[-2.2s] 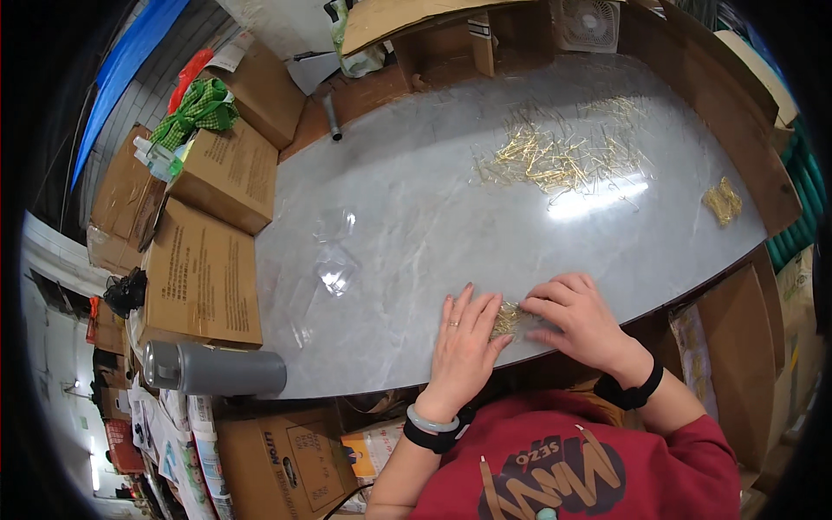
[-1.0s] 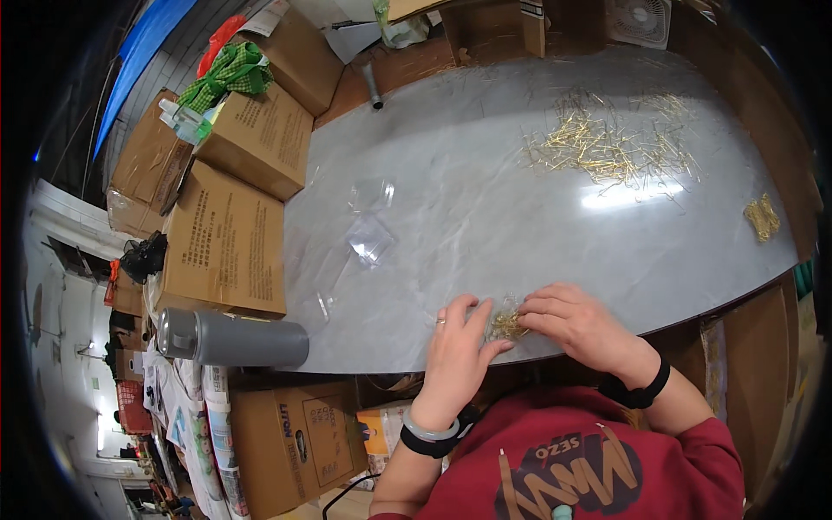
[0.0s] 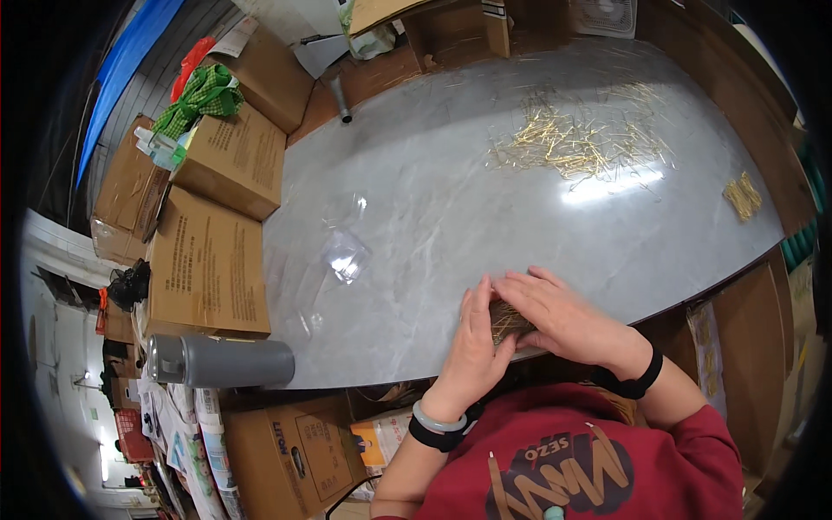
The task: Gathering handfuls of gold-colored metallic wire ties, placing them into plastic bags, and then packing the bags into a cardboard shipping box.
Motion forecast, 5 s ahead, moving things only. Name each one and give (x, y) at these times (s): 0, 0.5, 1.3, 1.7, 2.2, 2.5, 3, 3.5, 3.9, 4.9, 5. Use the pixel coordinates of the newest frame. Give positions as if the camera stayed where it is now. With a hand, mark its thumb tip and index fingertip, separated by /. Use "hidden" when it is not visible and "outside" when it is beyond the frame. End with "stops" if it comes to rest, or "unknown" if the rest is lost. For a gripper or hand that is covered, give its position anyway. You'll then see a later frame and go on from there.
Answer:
bundle of gold wire ties: (507, 320) (502, 307) (503, 305) (504, 310) (519, 304) (513, 307) (504, 311) (505, 315) (494, 329) (484, 318) (485, 321)
clear plastic blister tray: (345, 256) (345, 256) (345, 256) (345, 256) (345, 256) (345, 256) (342, 249) (431, 341) (487, 395) (487, 318) (488, 321)
left hand: (511, 337)/(486, 273) (458, 344)/(450, 329) (460, 342)/(445, 301) (487, 343)/(481, 295) (504, 322)/(503, 279) (502, 323)/(495, 274) (362, 259)/(337, 223) (389, 335)/(420, 303) (456, 380)/(487, 376) (493, 315)/(454, 283) (506, 332)/(464, 285)
right hand: (524, 339)/(500, 289) (533, 314)/(521, 296) (534, 312)/(522, 293) (536, 317)/(521, 296) (538, 323)/(525, 281) (528, 318)/(512, 292) (535, 314)/(518, 299) (540, 320)/(520, 301) (531, 336)/(507, 317) (517, 322)/(496, 313) (515, 325)/(491, 316)

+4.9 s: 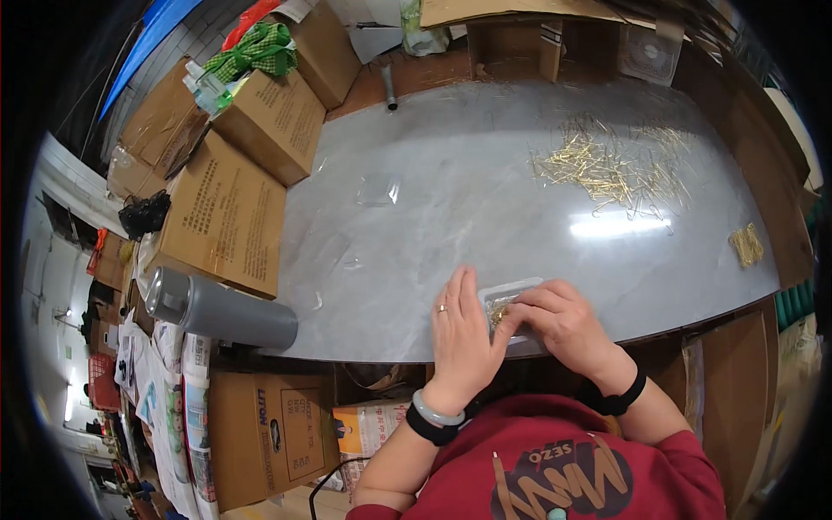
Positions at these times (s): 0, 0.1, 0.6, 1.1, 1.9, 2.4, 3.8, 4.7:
bundle of gold wire ties: (502, 313) (503, 314) (520, 299) (521, 301) (521, 305) (521, 305) (520, 305) (469, 268)
clear plastic blister tray: (510, 309) (510, 312) (521, 306) (524, 307) (523, 308) (524, 308) (521, 306) (470, 267)
bundle of gold wire ties: hidden hidden hidden hidden hidden hidden (586, 237) (560, 250)
left hand: (511, 312)/(479, 275) (518, 331)/(488, 279) (526, 340)/(502, 288) (527, 345)/(506, 296) (525, 347)/(508, 296) (525, 346)/(511, 295) (521, 342)/(504, 295) (518, 347)/(513, 309)
right hand: (531, 322)/(514, 309) (528, 325)/(510, 311) (538, 340)/(534, 297) (558, 304)/(553, 293) (557, 306)/(551, 294) (555, 307)/(555, 298) (574, 296)/(584, 243) (541, 310)/(549, 261)

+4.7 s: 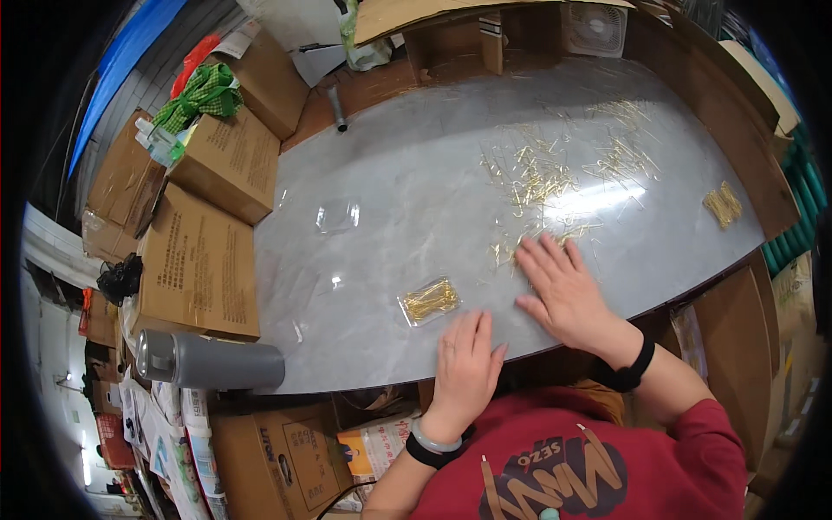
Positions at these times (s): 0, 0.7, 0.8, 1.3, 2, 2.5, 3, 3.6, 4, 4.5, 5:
bundle of gold wire ties: (526, 247) (527, 272) (527, 272) (527, 298) (526, 316) (524, 296) (526, 312) (533, 312) (524, 309) stops
left hand: (499, 350)/(487, 314) (533, 337)/(510, 281) (533, 337)/(500, 278) (524, 334)/(502, 280) (520, 335)/(507, 279) (522, 325)/(504, 279) (534, 343)/(513, 278) (523, 334)/(521, 286) (528, 328)/(504, 282) (529, 333)/(509, 301) (528, 337)/(507, 283)
right hand: (517, 310)/(517, 260) (549, 229)/(535, 201) (554, 263)/(542, 230) (585, 277)/(589, 251) (553, 326)/(535, 290) (560, 319)/(557, 296) (552, 320)/(528, 279) (539, 322)/(531, 256) (543, 335)/(542, 282) (537, 310)/(533, 278) (530, 325)/(522, 287)

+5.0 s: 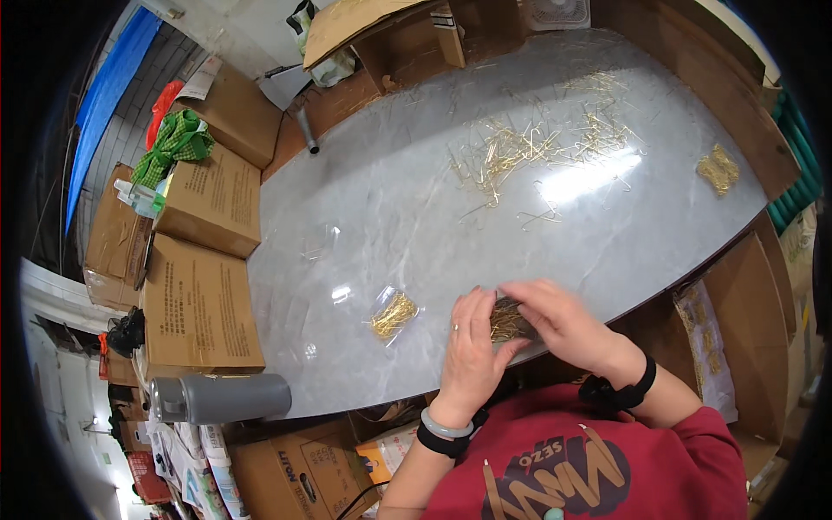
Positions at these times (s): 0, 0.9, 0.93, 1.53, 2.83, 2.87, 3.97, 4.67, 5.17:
bundle of gold wire ties: (508, 321) (512, 309) (515, 311) (498, 324) (499, 310) (499, 313) (519, 309) (529, 308) (517, 316)
left hand: (519, 342)/(487, 292) (505, 329)/(494, 293) (508, 327)/(496, 289) (478, 345)/(459, 307) (489, 333)/(475, 304) (488, 332)/(473, 306) (510, 336)/(496, 277) (525, 329)/(517, 290) (514, 332)/(500, 288)
right hand: (517, 331)/(503, 294) (536, 326)/(512, 279) (532, 330)/(509, 280) (523, 337)/(507, 306) (525, 330)/(509, 302) (525, 331)/(509, 303) (528, 326)/(511, 277) (564, 307)/(557, 299) (520, 338)/(515, 287)

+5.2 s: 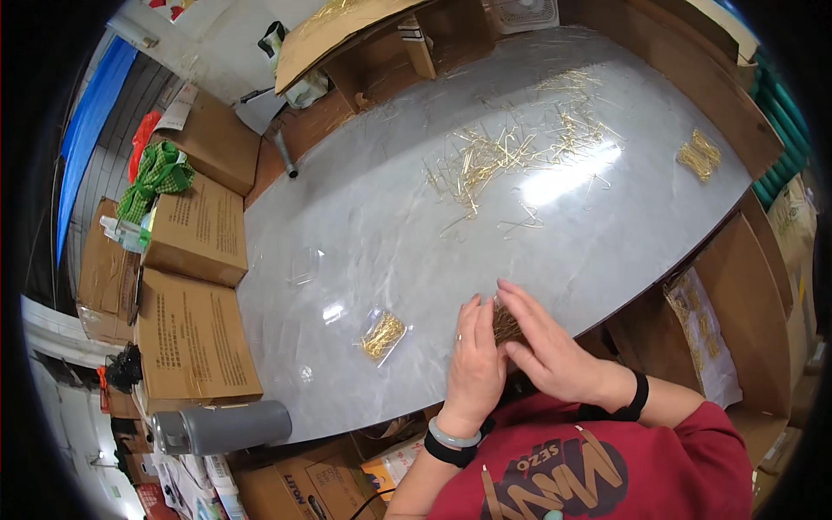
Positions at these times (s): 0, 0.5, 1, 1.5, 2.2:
bundle of gold wire ties: (382, 337) (382, 337) (382, 337) (382, 337) (402, 327)
clear plastic blister tray: (382, 337) (382, 337) (382, 337) (382, 337) (401, 325)
bundle of gold wire ties: (506, 325) (500, 332) (497, 328) (494, 324) (486, 305)
left hand: (505, 340)/(487, 298) (512, 344)/(482, 297) (503, 347)/(485, 297) (495, 346)/(465, 310) (383, 346)/(379, 341)
right hand: (511, 347)/(501, 296) (521, 335)/(502, 311) (529, 339)/(509, 307) (531, 334)/(505, 307) (516, 311)/(497, 291)

